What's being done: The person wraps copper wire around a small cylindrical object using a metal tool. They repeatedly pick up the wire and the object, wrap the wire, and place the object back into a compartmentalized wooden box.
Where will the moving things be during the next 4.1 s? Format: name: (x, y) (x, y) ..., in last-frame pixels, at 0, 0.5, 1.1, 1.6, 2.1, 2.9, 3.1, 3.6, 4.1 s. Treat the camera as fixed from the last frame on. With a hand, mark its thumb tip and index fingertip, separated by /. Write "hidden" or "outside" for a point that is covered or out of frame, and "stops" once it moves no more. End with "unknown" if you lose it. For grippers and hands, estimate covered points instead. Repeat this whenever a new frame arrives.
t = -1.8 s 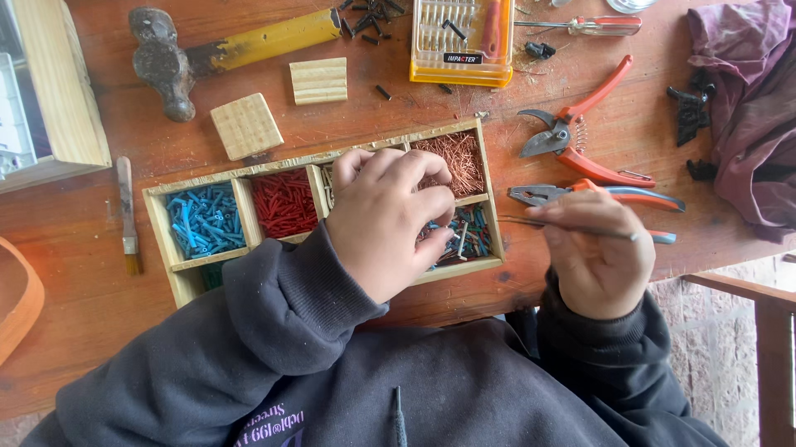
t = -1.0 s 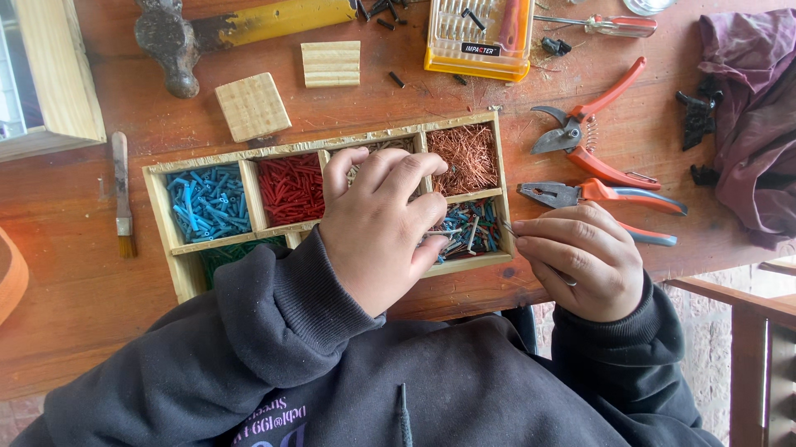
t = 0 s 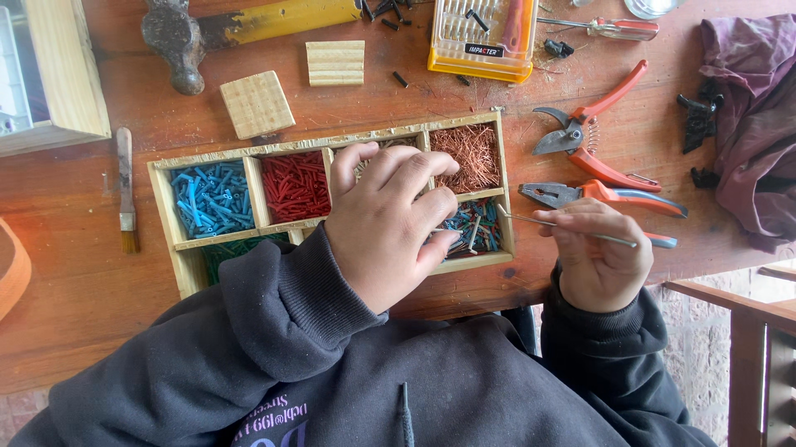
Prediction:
metal tweezers: (567, 228) (561, 236) (519, 239) (537, 228) (567, 244) (568, 236) (542, 242) (526, 241) (529, 240)
left hand: (452, 237)/(449, 213) (480, 224)/(473, 221) (442, 219)/(443, 219) (447, 213)/(444, 221) (491, 237)/(485, 248) (397, 174)/(395, 175) (406, 177)/(396, 171) (418, 185)/(402, 181) (442, 199)/(428, 192)
right hand: (563, 222)/(565, 221) (550, 230)/(558, 229) (494, 233)/(495, 230) (512, 232)/(513, 227) (554, 253)/(555, 245) (542, 219)/(552, 221) (518, 223)/(532, 229) (511, 217)/(519, 225) (526, 236)/(536, 239)

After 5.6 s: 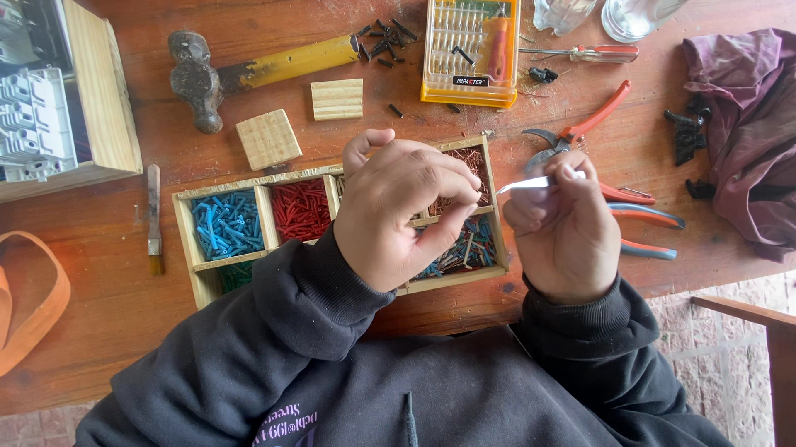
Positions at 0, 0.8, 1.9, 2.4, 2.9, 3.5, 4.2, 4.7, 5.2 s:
metal tweezers: (542, 181) (540, 185) (546, 205) (541, 221) (529, 227) (552, 224) (523, 210) stops
short white insulated wire piece: (479, 195) (474, 181) (475, 192) (475, 200) (473, 193) (469, 183) (454, 173) (457, 182) (463, 183)
left hand: (469, 191)/(470, 205) (458, 183)/(466, 179) (477, 186)/(471, 189) (476, 191)/(469, 196) (475, 191)/(467, 192) (465, 183)/(464, 185) (452, 166)/(453, 176) (457, 171)/(454, 182) (462, 181)/(457, 186)
right hand: (560, 172)/(561, 180) (514, 189)/(515, 179) (517, 201)/(532, 206) (506, 209)/(522, 216) (485, 207)/(495, 215) (508, 205)/(522, 204) (481, 197)/(500, 196) (478, 193)/(495, 193) (483, 189)/(500, 195)

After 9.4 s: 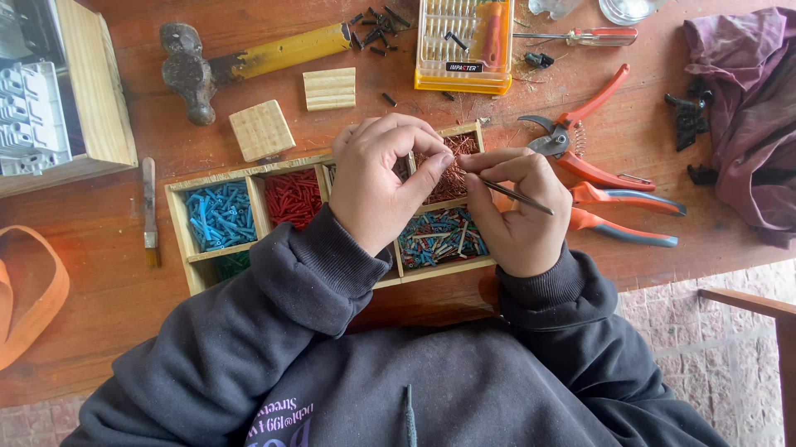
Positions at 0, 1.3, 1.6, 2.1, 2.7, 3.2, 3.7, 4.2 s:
metal tweezers: (507, 192) (520, 189) (526, 189) (519, 196) (513, 209) (516, 188) stops
short white insulated wire piece: (450, 158) (451, 162) (456, 174) (454, 175) (456, 172) (440, 156) (440, 154) (428, 152)
left hand: (447, 155)/(444, 161) (449, 159)/(445, 165) (454, 178)/(450, 172) (449, 175)/(445, 176) (450, 166)/(449, 177) (437, 148)/(431, 163) (434, 147)/(433, 165) (416, 138)/(415, 161)
right hand: (465, 170)/(481, 179) (480, 166)/(494, 179) (488, 176)/(505, 183) (475, 178)/(493, 190) (464, 184)/(477, 198) (470, 172)/(488, 177) (474, 172)/(489, 177) (480, 175)/(494, 178)

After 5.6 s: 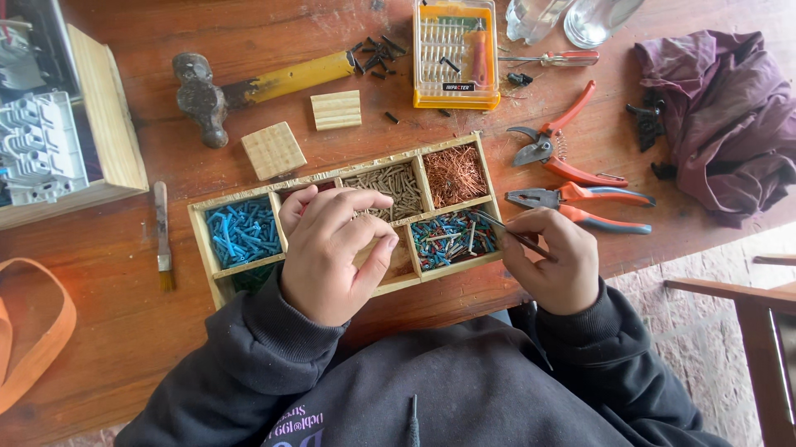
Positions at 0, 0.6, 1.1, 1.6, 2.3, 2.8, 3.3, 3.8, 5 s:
metal tweezers: (515, 236) (501, 237) (528, 233) (543, 210) (518, 200) (530, 146) (531, 167) (522, 175) (526, 173)
short white insulated wire piece: hidden hidden (486, 227) (516, 204) (469, 189) (460, 145) (462, 144) (464, 147) (467, 149)
left hand: (391, 236)/(386, 243) (386, 239)/(384, 245) (386, 235)/(385, 242) (387, 235)/(386, 242) (471, 189)/(461, 197) (462, 144)/(458, 154) (465, 144)/(471, 144) (467, 145)/(472, 146) (471, 149)/(472, 151)
right hand: (502, 232)/(506, 227) (497, 230)/(491, 235) (536, 241)/(542, 242) (549, 214)/(550, 214) (526, 203)/(536, 202) (544, 145)/(542, 138) (499, 172)/(514, 162) (495, 172)/(517, 168) (501, 165)/(519, 168)

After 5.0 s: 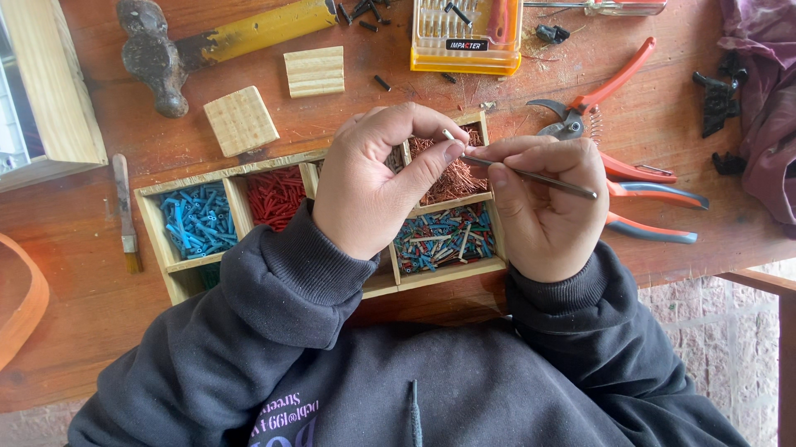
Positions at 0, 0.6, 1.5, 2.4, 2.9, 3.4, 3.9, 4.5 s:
metal tweezers: (530, 176) (533, 176) (563, 196) (561, 191) (573, 186) (577, 193) (573, 193) (550, 200)
short white insulated wire piece: (454, 142) (435, 126) (469, 161) (482, 173) (479, 170) (482, 179) (480, 182) (470, 164)
left hand: (459, 141)/(462, 144) (438, 125)/(441, 125) (465, 151)/(466, 156) (484, 164)/(477, 166) (475, 167)/(468, 159) (480, 176)/(459, 171) (478, 182)/(454, 176) (482, 158)/(472, 168)
right hand: (499, 163)/(522, 169) (500, 165)/(520, 169) (534, 182)/(566, 185) (523, 174)/(550, 184) (555, 177)/(580, 175) (557, 190)/(584, 183) (539, 188)/(564, 188) (520, 176)/(536, 197)

